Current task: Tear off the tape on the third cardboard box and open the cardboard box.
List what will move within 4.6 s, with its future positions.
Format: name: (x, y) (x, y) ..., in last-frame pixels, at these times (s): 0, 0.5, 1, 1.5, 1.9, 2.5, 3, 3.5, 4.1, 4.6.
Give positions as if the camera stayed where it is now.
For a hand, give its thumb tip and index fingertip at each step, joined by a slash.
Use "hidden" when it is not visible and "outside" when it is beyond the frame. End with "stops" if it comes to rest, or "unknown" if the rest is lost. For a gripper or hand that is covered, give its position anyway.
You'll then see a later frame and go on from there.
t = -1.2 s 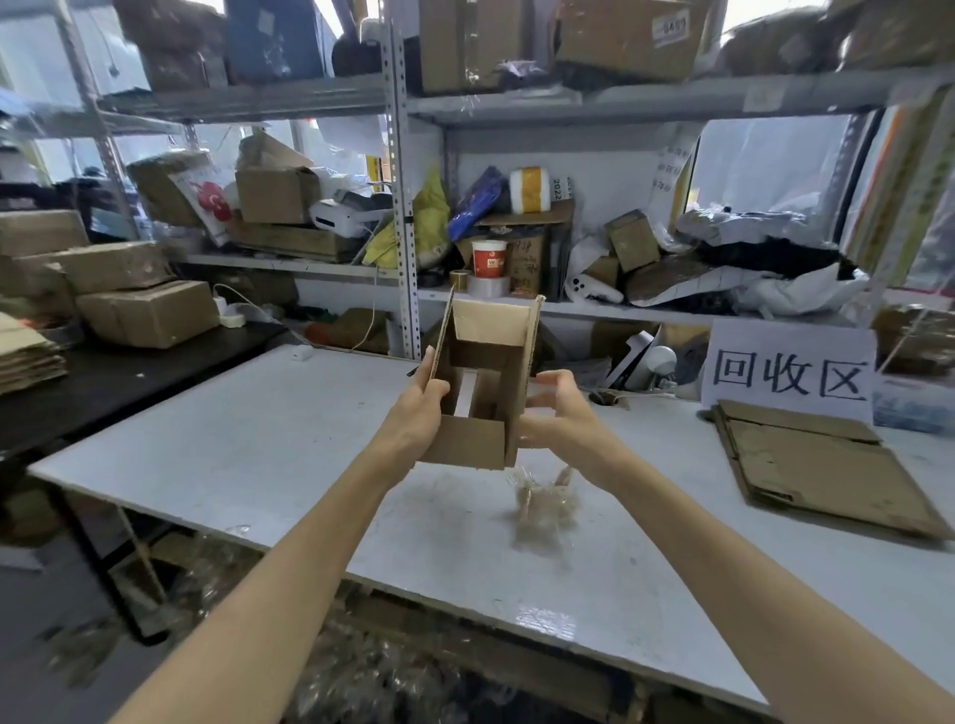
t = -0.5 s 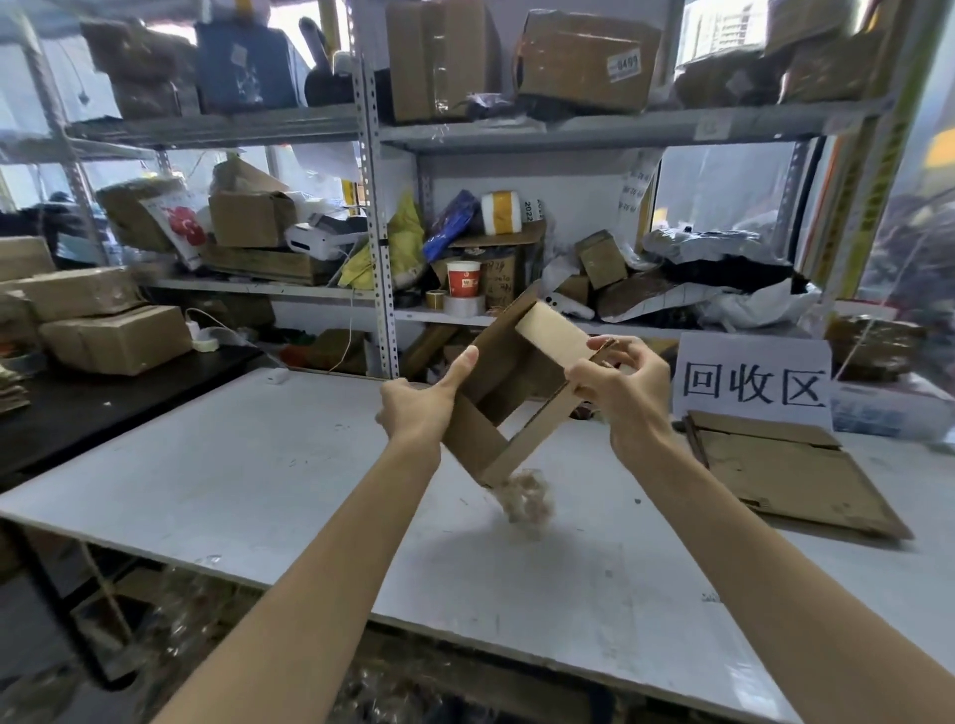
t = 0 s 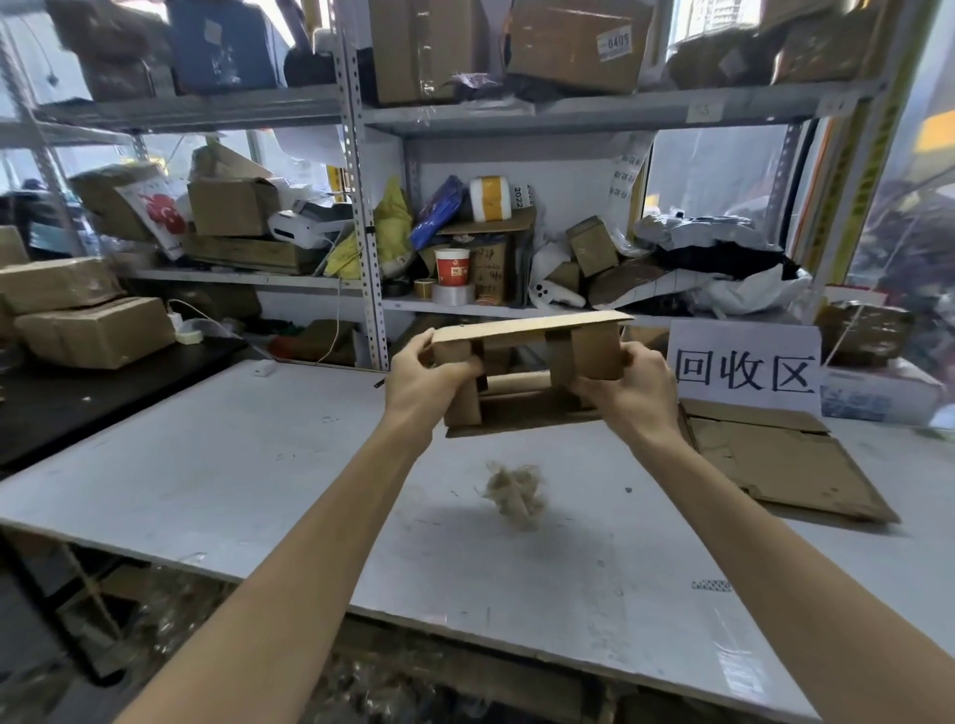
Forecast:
small brown cardboard box: (530, 373) (527, 375) (520, 340) (530, 364) (523, 370) (520, 353) (521, 349) (541, 368) (589, 348) (730, 372)
left hand: (476, 362)/(441, 331) (449, 387)/(452, 337) (398, 318)/(431, 325) (449, 361)/(454, 326) (477, 397)/(456, 332) (493, 354)/(428, 321) (455, 359)/(433, 320) (474, 326)/(451, 342) (517, 377)/(481, 370) (647, 388)/(613, 389)
right hand: (565, 376)/(600, 346) (607, 381)/(595, 334) (603, 350)/(587, 336) (629, 317)/(603, 341) (602, 391)/(597, 350) (567, 380)/(592, 343) (592, 380)/(587, 335) (626, 317)/(599, 332) (640, 356)/(664, 355) (747, 411)/(822, 394)

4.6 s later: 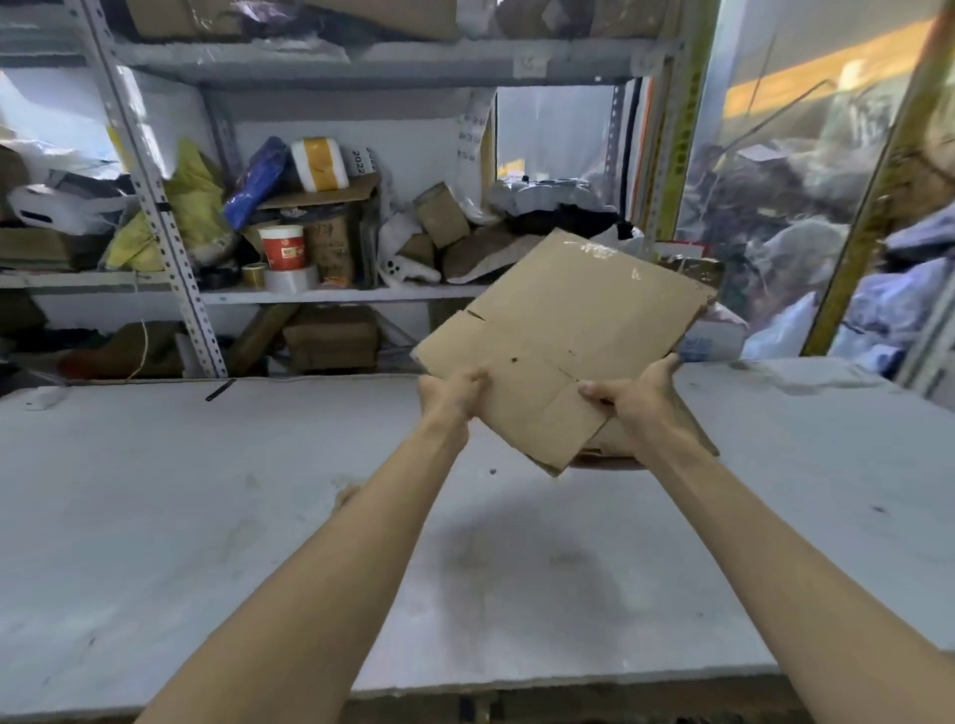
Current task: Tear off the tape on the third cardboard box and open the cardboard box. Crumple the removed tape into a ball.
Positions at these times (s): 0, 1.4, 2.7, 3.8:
small brown cardboard box: (564, 343) (620, 403) stops
crumpled wad of packing tape: (346, 494) (346, 494) (391, 514) (396, 511)
left hand: (488, 370)/(457, 374) (468, 418)/(472, 400) (391, 506)/(383, 500) (378, 489)/(386, 483)
right hand: (581, 383)/(646, 354) (493, 447)/(485, 425) (421, 498)/(413, 504) (405, 507)/(404, 496)

